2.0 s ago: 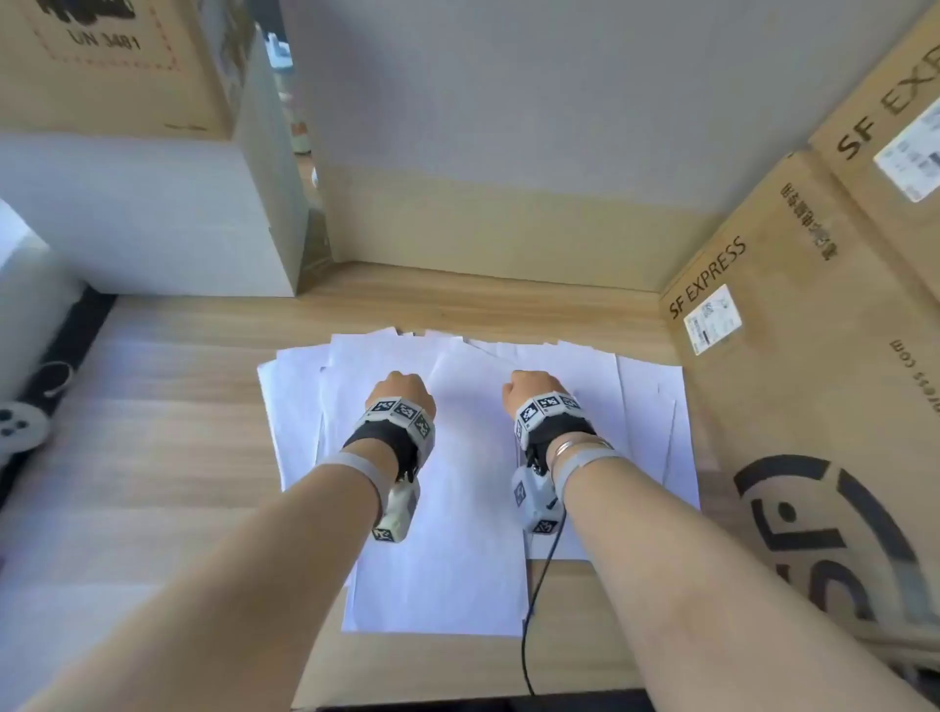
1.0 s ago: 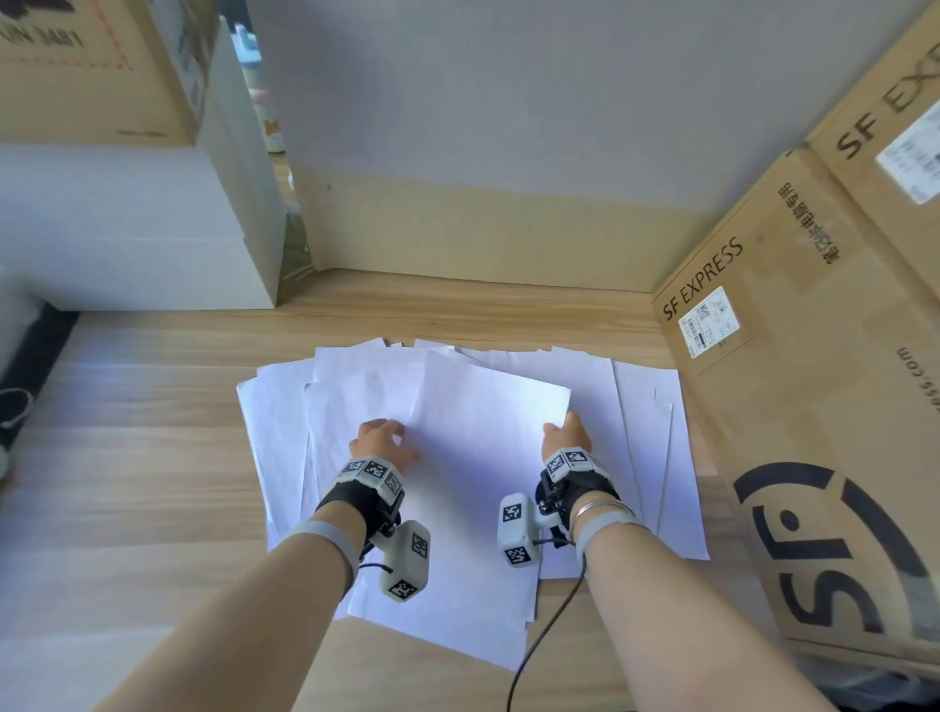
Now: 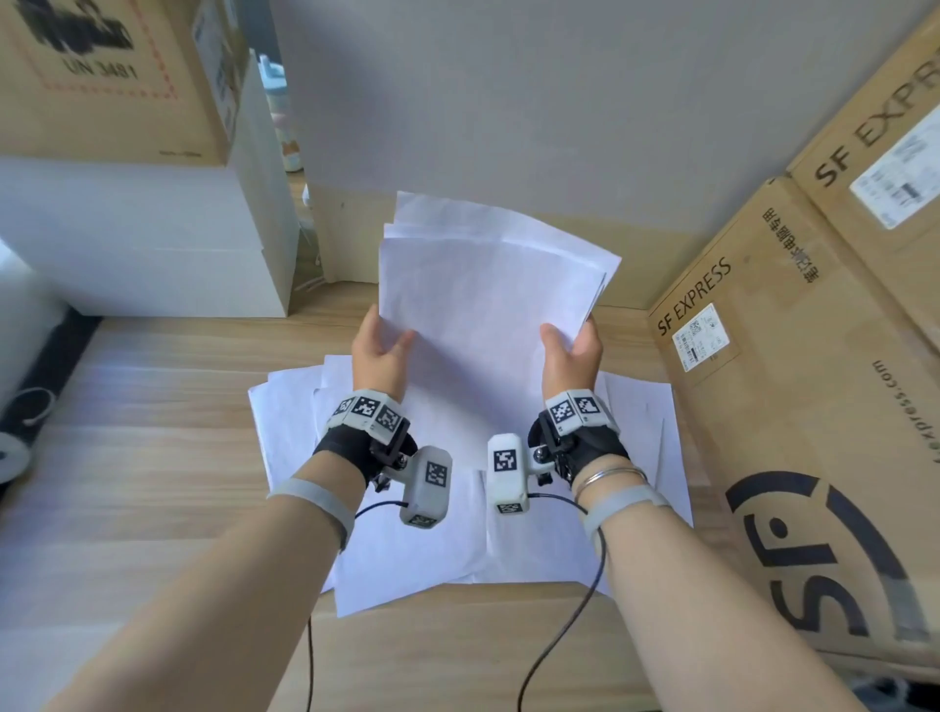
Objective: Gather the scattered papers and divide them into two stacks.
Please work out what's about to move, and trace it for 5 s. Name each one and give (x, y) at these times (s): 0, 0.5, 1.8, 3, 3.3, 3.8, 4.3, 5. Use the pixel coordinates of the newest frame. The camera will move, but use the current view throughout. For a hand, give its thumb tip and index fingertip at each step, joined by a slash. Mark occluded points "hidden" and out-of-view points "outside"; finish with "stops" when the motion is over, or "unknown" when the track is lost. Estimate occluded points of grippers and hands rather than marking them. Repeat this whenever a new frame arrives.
stack of white papers: (485, 330) (472, 374) (422, 429) (416, 437) (415, 437) (432, 447) stops
bunch of white sheets: (629, 448) (629, 448) (629, 448) (594, 386) (615, 326) (466, 406) hidden hidden
bunch of white sheets: hidden hidden hidden hidden (542, 525) (542, 525) (553, 464) (556, 462)
left hand: (410, 333)/(404, 308) (408, 376)/(395, 356) (375, 445)/(373, 436) (367, 455)/(365, 444) (367, 457)/(363, 449) (382, 443)/(380, 443) (380, 459)/(371, 430) (380, 459)/(372, 435)
right hand: (545, 327)/(558, 306) (526, 386)/(525, 367) (578, 458)/(626, 439) (623, 453)/(637, 443) (653, 409)/(657, 406) (512, 428)/(512, 419) (594, 443)/(599, 429) (609, 445)/(608, 444)

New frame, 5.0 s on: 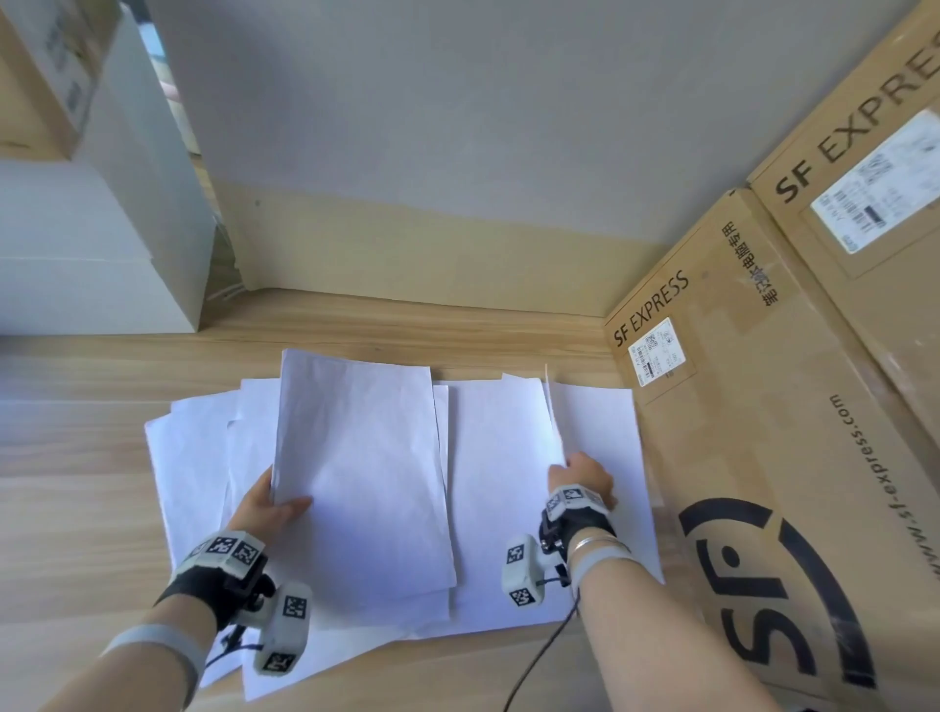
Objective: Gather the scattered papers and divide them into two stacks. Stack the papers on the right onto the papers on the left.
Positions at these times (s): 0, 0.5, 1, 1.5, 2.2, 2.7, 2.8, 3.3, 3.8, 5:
stack of white papers: (363, 482) (324, 482) (321, 484) (326, 493) (332, 487) (289, 510) (347, 502) (337, 506) (333, 504) (345, 501)
bunch of white sheets: (507, 492) (496, 474) (484, 477) (484, 498) (536, 402) (423, 463) (400, 480) hidden hidden hidden
few white sheets: hidden hidden hidden (550, 475) (550, 475) (550, 475) (550, 475) (550, 475) (525, 484) (545, 395)
left hand: (307, 500)/(300, 470) (268, 506)/(261, 477) (266, 508)/(259, 477) (268, 518)/(261, 488) (270, 523)/(261, 493) (281, 528)/(262, 494) (272, 497)/(267, 485) (276, 528)/(261, 498) (272, 535)/(259, 506) (283, 528)/(272, 499)
right hand: (562, 473)/(561, 470) (521, 455)/(544, 450) (535, 494)/(542, 466) (517, 481)/(533, 482) (591, 406)/(600, 404) (476, 432)/(483, 425) (455, 448)/(464, 442) (415, 474)/(423, 457) (456, 474)/(470, 472) (607, 429)/(605, 422)

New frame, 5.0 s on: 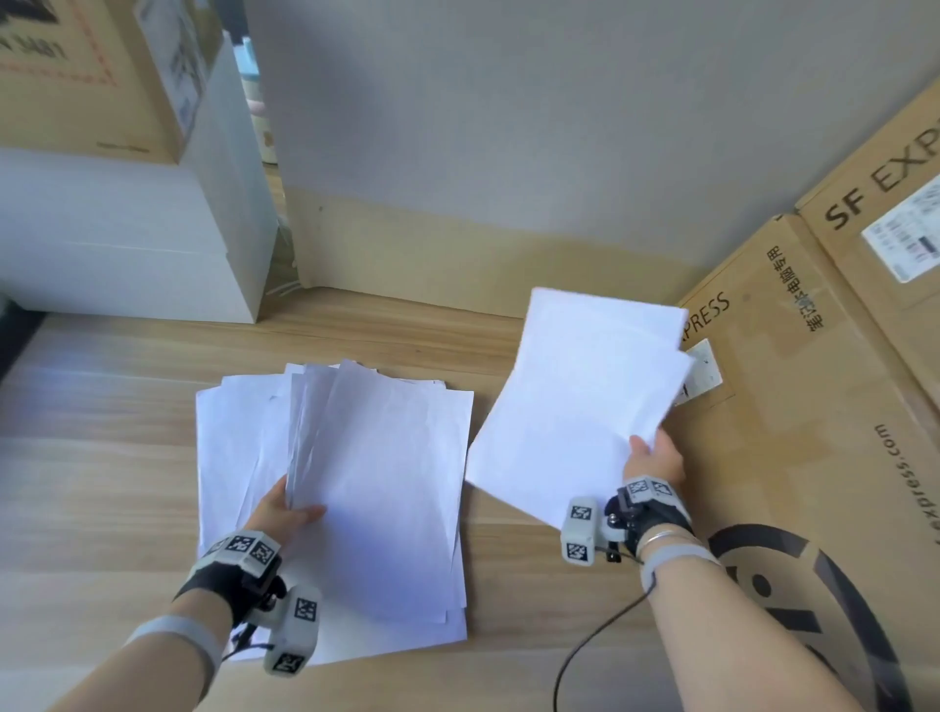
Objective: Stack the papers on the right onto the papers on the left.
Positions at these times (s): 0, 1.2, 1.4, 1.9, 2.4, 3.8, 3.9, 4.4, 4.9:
stack of white papers: (379, 492) (440, 390) (438, 398) (430, 426) (436, 400) (498, 432) (510, 443) (533, 464) (508, 489)
bunch of white sheets: hidden (350, 512) (350, 512) (350, 512) (350, 512) (350, 512) (350, 512) (346, 461) (319, 397)
left hand: (321, 511)/(312, 483) (371, 438)/(363, 417) (375, 425)/(357, 389) (376, 452)/(364, 425) (377, 412)/(358, 377) (336, 457)/(287, 426) (335, 476)/(270, 435) (295, 473)/(292, 456) (294, 429)/(288, 416)
right hand: (639, 444)/(637, 437) (505, 385)/(513, 366) (493, 384)/(517, 365) (463, 441)/(480, 427) (476, 415)/(495, 399) (540, 428)/(548, 436) (546, 445)/(553, 455) (562, 473)/(573, 479) (536, 481)/(550, 487)

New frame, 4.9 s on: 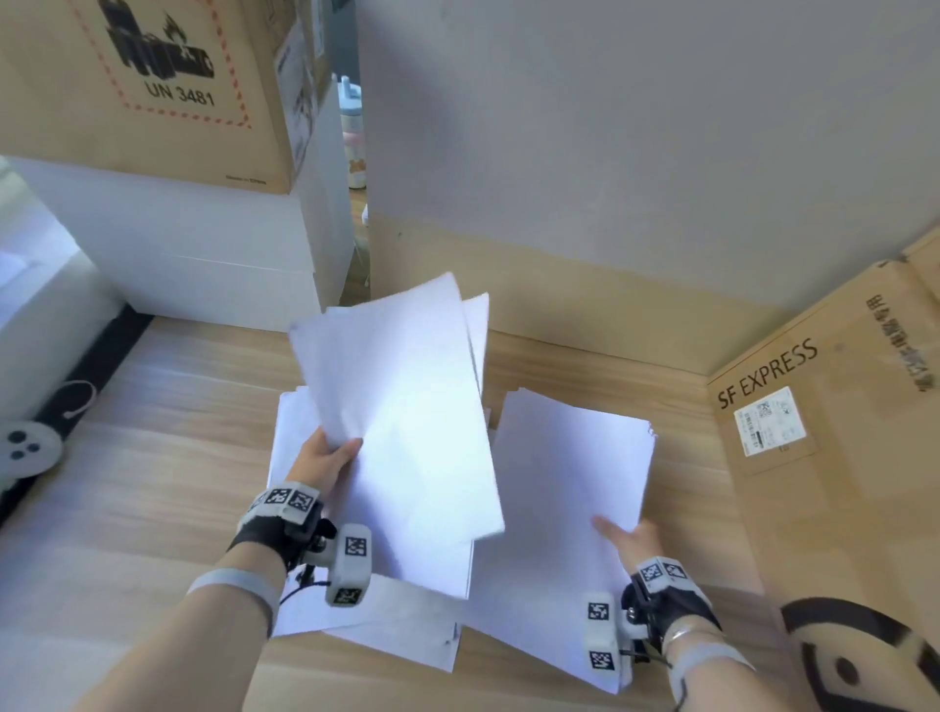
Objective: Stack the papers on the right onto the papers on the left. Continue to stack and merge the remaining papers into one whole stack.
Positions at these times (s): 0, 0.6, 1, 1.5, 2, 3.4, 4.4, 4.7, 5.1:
stack of white papers: (561, 526) (539, 523) (519, 508) (513, 511) (549, 517) (563, 509) (528, 494) (550, 499) (570, 503)
bunch of white sheets: (408, 426) (514, 494) (512, 497) hidden hidden hidden hidden hidden hidden
bunch of white sheets: (316, 514) (316, 514) (316, 514) (316, 514) (364, 499) (372, 440) hidden hidden hidden
bunch of white sheets: hidden hidden hidden hidden hidden (412, 515) (412, 515) (412, 515) (430, 509)
left hand: (359, 443)/(354, 430) (464, 514)/(447, 449) (461, 512)/(458, 454) (458, 509)/(444, 440) (332, 489)/(275, 441) (315, 430)/(315, 415) (473, 481)/(445, 465) (406, 497)/(361, 456) (372, 505)/(369, 480)
right hand: (592, 521)/(606, 528) (580, 493)/(575, 519) (565, 494)/(570, 500) (559, 530)/(565, 501) (598, 546)/(609, 518) (609, 543)/(621, 515) (572, 498)/(566, 510) (597, 542)/(600, 524) (611, 545)/(612, 525)

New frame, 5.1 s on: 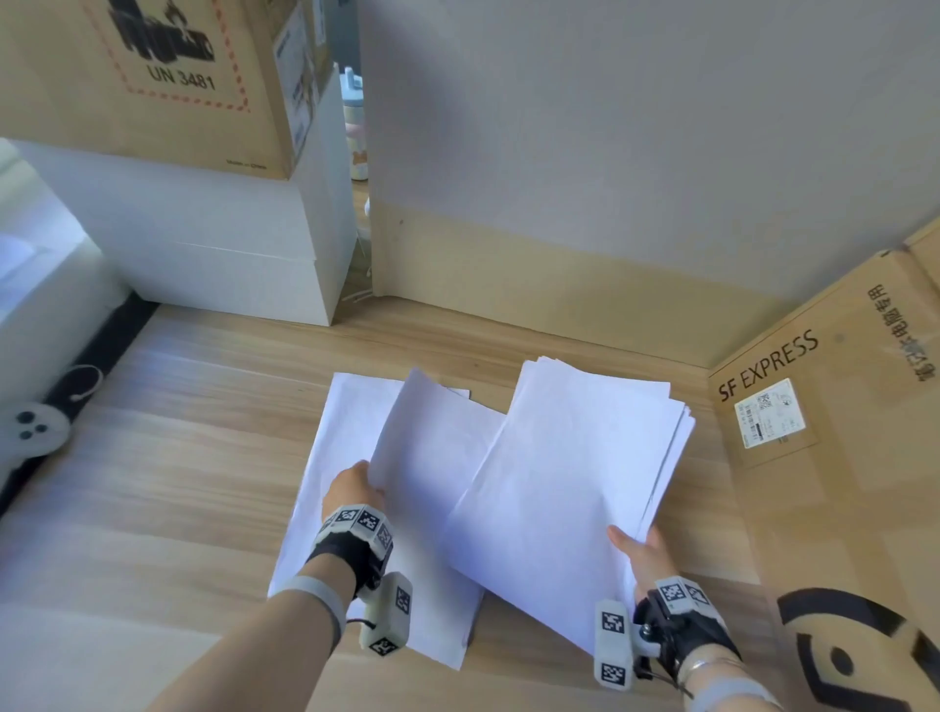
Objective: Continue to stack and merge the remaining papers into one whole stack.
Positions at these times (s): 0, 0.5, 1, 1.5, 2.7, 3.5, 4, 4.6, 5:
stack of white papers: (567, 492) (564, 495) (564, 489) (512, 480) (561, 500) (580, 517) (513, 496) (452, 454) (427, 459)
bunch of white sheets: (426, 492) (388, 403) (426, 404) (497, 469) hidden hidden hidden hidden hidden
white paper sheet: (338, 462) (338, 462) (338, 462) (338, 462) (407, 501) (437, 524) (427, 459) hidden hidden
white paper sheet: hidden hidden hidden hidden hidden (449, 644) (449, 644) (468, 620) (493, 606)
left hand: (371, 491)/(369, 466) (328, 429)/(323, 419) (372, 414)/(361, 411) (452, 469)/(432, 442) (366, 484)/(329, 436) (422, 509)/(401, 488) (448, 441)/(440, 454) (406, 458)/(396, 427) (383, 461)/(372, 429)
right hand: (608, 533)/(609, 515) (601, 531)/(610, 515) (597, 528)/(606, 513) (554, 506)/(557, 488) (596, 532)/(600, 520) (601, 541)/(609, 531) (547, 513)/(574, 518) (549, 518)/(572, 493) (539, 513)/(572, 505)

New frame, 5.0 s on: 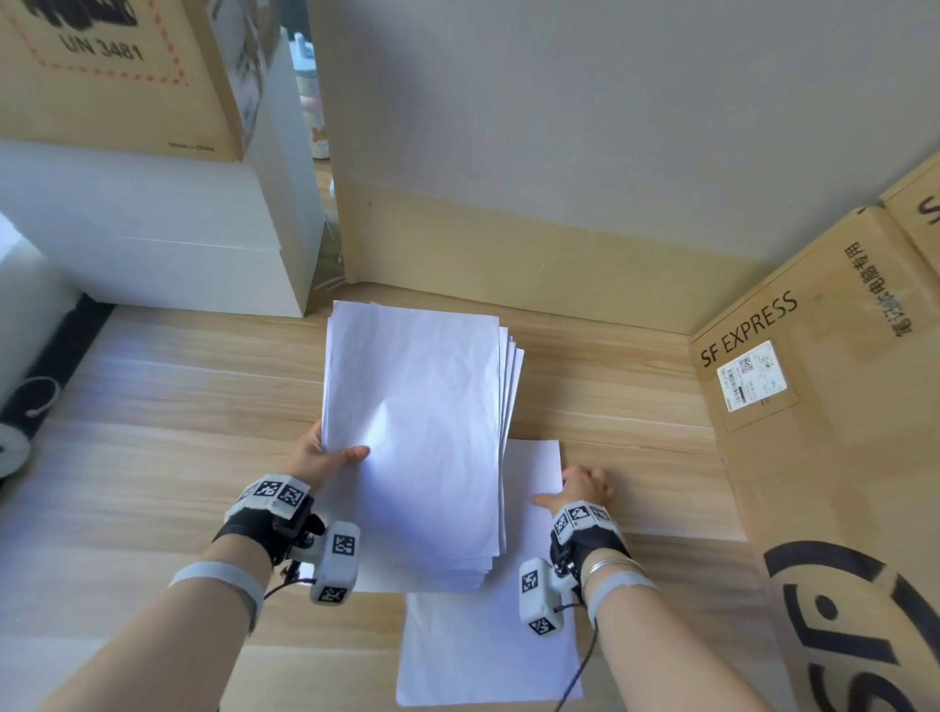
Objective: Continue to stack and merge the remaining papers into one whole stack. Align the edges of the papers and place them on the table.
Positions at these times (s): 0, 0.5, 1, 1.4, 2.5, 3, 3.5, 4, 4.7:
stack of white papers: (416, 448) (396, 458) (403, 466) (408, 468) (444, 480) (479, 409) (480, 373) (481, 370) (492, 384)
white paper sheet: (492, 587) (566, 492) (586, 417) (590, 401) (455, 482) hidden hidden hidden hidden
left hand: (371, 455)/(357, 422) (348, 458)/(345, 434) (351, 471)/(346, 445) (354, 476)/(350, 448) (401, 482)/(385, 451) (418, 428)/(417, 401) (426, 368)/(396, 319) (406, 302)/(389, 266) (394, 256)/(403, 270)
right hand: (532, 491)/(564, 480) (635, 452)/(630, 454) (658, 402)/(650, 407) (665, 389)/(660, 390) (502, 451)/(528, 414) (534, 402)/(553, 392) (537, 381)/(569, 345) (581, 329)/(586, 332) (621, 317)/(593, 331)

